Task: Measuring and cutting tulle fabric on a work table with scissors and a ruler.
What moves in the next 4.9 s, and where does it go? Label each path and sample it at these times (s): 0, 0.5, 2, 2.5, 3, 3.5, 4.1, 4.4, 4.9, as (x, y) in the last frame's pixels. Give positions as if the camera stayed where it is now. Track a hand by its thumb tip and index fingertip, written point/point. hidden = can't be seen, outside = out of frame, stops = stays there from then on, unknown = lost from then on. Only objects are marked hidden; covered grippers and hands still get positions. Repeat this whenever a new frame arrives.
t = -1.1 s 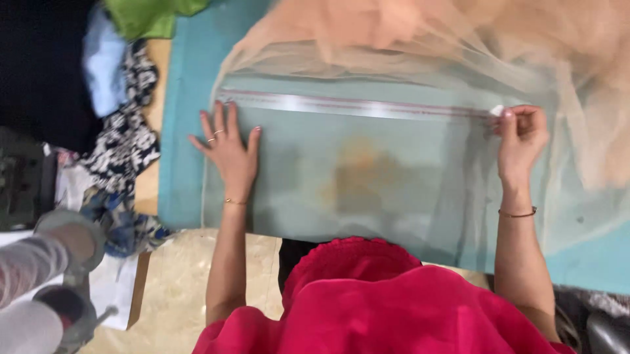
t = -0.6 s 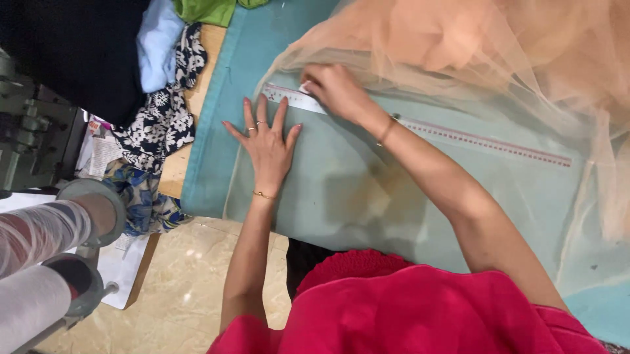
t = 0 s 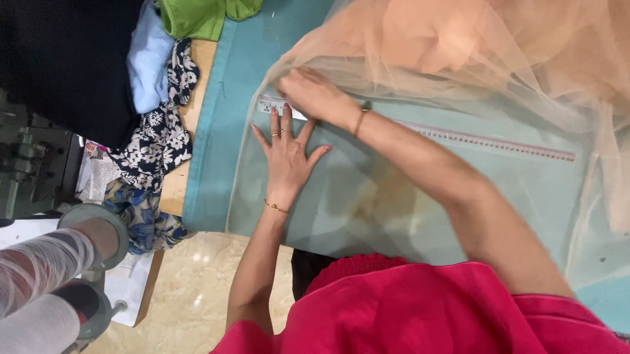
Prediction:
long metal ruler: (417, 131) (420, 129) (457, 117) (467, 121) (469, 119) (466, 111) (489, 195) (494, 233) outside
white tailor's chalk: (352, 104) (376, 108) hidden outside outside outside (569, 268) (529, 298) (604, 333)
left hand: (329, 147)/(312, 115) (364, 151)/(347, 119) (516, 177)/(511, 139) (517, 164)/(511, 133) (549, 177)/(554, 147) (496, 136)/(494, 115) (486, 212)/(493, 212) (474, 246)/(494, 229) (439, 231)/(450, 200)
right hand: (290, 95)/(291, 95) (370, 105)/(375, 101) (512, 124)/(515, 121) (629, 144)/(628, 140) (603, 151)/(603, 153) (608, 247)/(613, 245) (503, 250)/(518, 250) (500, 288)/(507, 288) (595, 330)/(591, 329)

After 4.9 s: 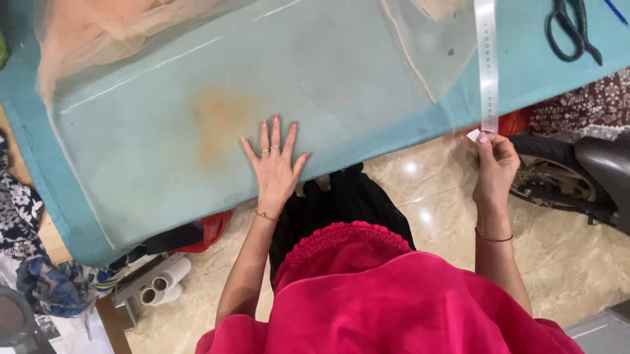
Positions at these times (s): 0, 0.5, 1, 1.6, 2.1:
long metal ruler: (485, 49) (504, 13) outside (484, 23) (484, 23)
white tailor's chalk: (474, 136) (492, 89) (505, 60) (490, 78) (482, 77)
left hand: (309, 154)/(293, 122) (295, 188)/(280, 172) (256, 196)/(263, 182) (254, 191)/(258, 183) (248, 199)/(253, 193)
right hand: (482, 136)/(480, 138) (500, 91)/(497, 92) (515, 57)/(518, 58) (439, 91)/(447, 76) (375, 143)/(374, 131)

